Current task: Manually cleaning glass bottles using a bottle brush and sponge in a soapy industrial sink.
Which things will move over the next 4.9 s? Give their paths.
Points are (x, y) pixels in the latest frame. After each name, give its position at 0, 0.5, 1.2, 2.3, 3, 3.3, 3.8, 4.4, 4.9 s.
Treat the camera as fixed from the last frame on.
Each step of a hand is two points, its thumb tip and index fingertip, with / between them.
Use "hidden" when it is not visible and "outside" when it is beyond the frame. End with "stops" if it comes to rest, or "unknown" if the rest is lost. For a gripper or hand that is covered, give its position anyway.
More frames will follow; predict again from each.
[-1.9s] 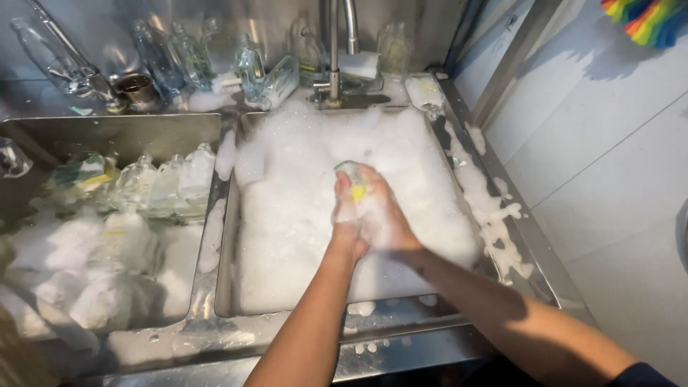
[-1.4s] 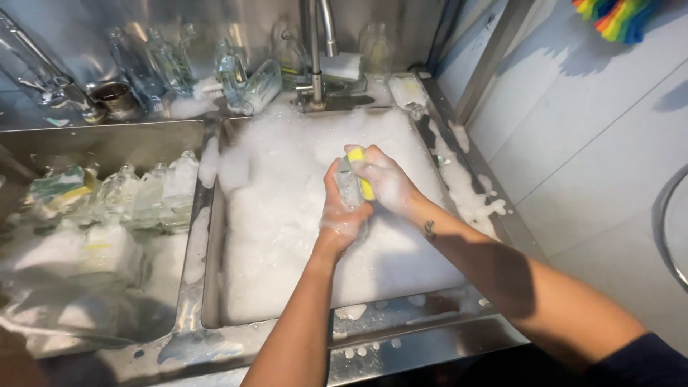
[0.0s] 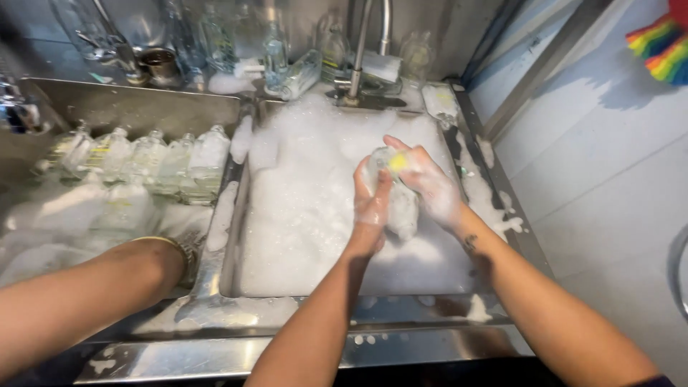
flat clear glass bottle: (394, 196) (365, 175) (417, 157) (397, 165) (616, 116) (687, 112) (496, 175) (398, 207) (166, 129)
yellow and green sponge: (397, 162) (391, 168) (390, 162) (395, 193) (413, 215) (428, 229) (439, 204) (417, 209) (444, 215)
left hand: (388, 157)/(373, 149) (345, 166)/(367, 151) (363, 159)/(355, 150) (341, 157)/(328, 173) (388, 147)/(354, 154) (413, 170)/(377, 148) (420, 225)/(417, 176) (394, 228)/(393, 181) (231, 120)/(232, 158)
right hand: (399, 176)/(404, 173) (367, 198)/(370, 175) (382, 172)/(375, 150) (382, 221)/(370, 199) (370, 231)/(387, 205) (391, 246)/(391, 235) (411, 205)/(408, 189) (399, 223)/(393, 180) (456, 195)/(447, 201)

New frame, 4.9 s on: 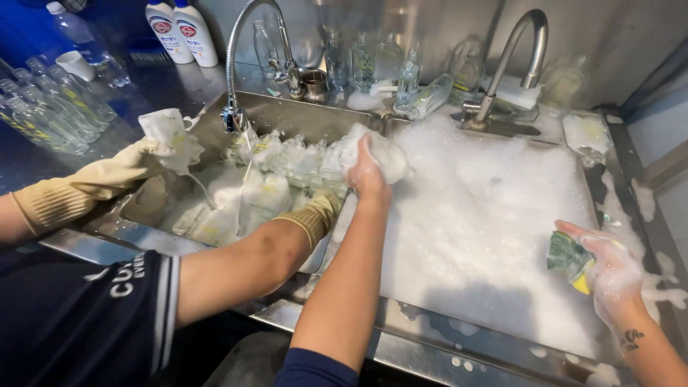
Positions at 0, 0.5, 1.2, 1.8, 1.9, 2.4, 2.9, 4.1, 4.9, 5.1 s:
flat clear glass bottle: (371, 157) (300, 143) (307, 151) (313, 146) stops
yellow and green sponge: (571, 261) (543, 271) (508, 205) stops
long white bottle brush: hidden hidden hidden hidden hidden hidden (512, 252) (589, 227) (604, 232) (592, 233)
left hand: (367, 135)/(357, 166) (300, 138)/(297, 164) (332, 137)/(314, 148) (446, 166)/(423, 161) (359, 183)/(337, 181) (193, 224)/(163, 218) (491, 147)/(470, 128) (439, 253)/(434, 247) (409, 206)/(409, 195) (415, 252)/(415, 239)
right hand: (589, 243)/(576, 247) (553, 261)/(551, 251) (507, 310)/(509, 283) (471, 336)/(469, 331) (501, 332)/(494, 325) (307, 254)/(300, 239) (533, 268)/(535, 249) (625, 266)/(607, 261) (657, 283)/(654, 290) (626, 265)/(583, 247)

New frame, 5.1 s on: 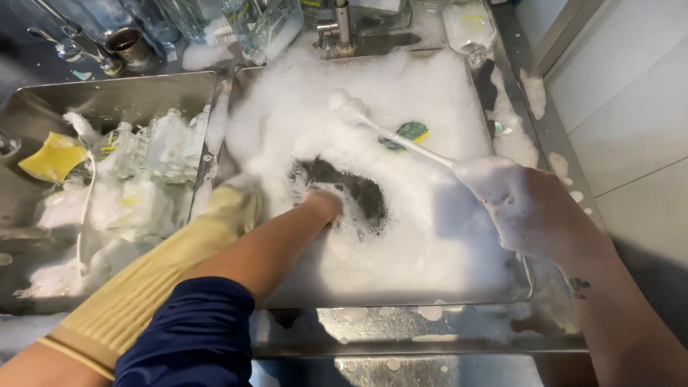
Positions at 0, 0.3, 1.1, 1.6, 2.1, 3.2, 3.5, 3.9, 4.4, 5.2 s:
long white bottle brush: (462, 169) (471, 159) (463, 161) (481, 155) (500, 156) (506, 220) (504, 215) (413, 229) (458, 177) (439, 188)
flat clear glass bottle: hidden hidden hidden hidden hidden (272, 189) (263, 194) (285, 186) (280, 173) (299, 172)
left hand: (326, 222)/(327, 206) (313, 173)/(311, 170) (291, 142)/(292, 135) (341, 158)/(335, 161) (339, 175)/(338, 178) (231, 173)/(268, 166) (238, 179)/(261, 171) (281, 176)/(256, 177) (261, 170)/(252, 177) (265, 146)/(267, 166)
right hand: (497, 199)/(458, 186) (499, 181)/(471, 165) (497, 177)/(465, 159) (514, 185)/(514, 194) (525, 176)/(533, 186) (566, 256)/(525, 227) (570, 255)/(552, 219) (429, 243)/(404, 229) (491, 189)/(469, 168) (421, 205)/(450, 204)

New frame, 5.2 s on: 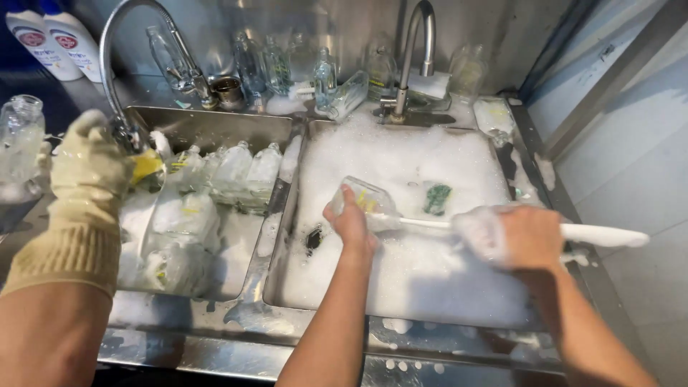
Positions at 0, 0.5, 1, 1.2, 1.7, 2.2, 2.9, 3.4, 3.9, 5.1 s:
long white bottle brush: (489, 228) (472, 225) (480, 227) (477, 228) (471, 236) (466, 236) (493, 228) (488, 231) (472, 236) (482, 229)
flat clear glass bottle: (365, 203) (349, 203) (348, 201) (352, 205) (373, 213) (375, 211) (363, 201) (359, 201) (364, 205) (379, 199)
left hand: (347, 177)/(335, 196) (337, 180)/(318, 197) (337, 170)/(322, 189) (354, 173)/(333, 191) (380, 183)/(352, 198) (382, 182)/(347, 200) (362, 180)/(331, 194) (368, 177)/(330, 191) (374, 177)/(334, 193) (366, 184)/(345, 189)
right hand: (475, 240)/(496, 242) (472, 224)/(488, 227) (477, 230)/(495, 230) (467, 238)/(479, 231) (450, 249)/(474, 246) (450, 251)/(467, 246) (511, 241)/(497, 220) (472, 241)/(485, 234) (462, 245)/(476, 237) (472, 241)/(479, 225)

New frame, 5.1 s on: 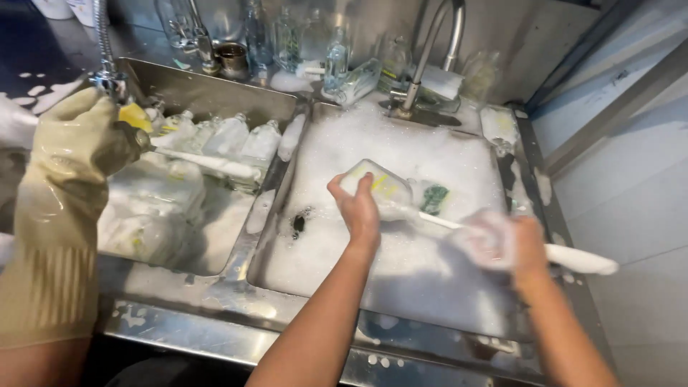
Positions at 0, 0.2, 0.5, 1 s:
long white bottle brush: (478, 233) (507, 229) (481, 230) (502, 227)
left hand: (369, 174)/(346, 176) (354, 174)/(344, 180) (355, 174)/(335, 175) (341, 166)/(342, 175)
right hand: (467, 244)/(475, 229) (502, 231)/(502, 223) (476, 238)/(485, 228) (535, 258)/(518, 229)

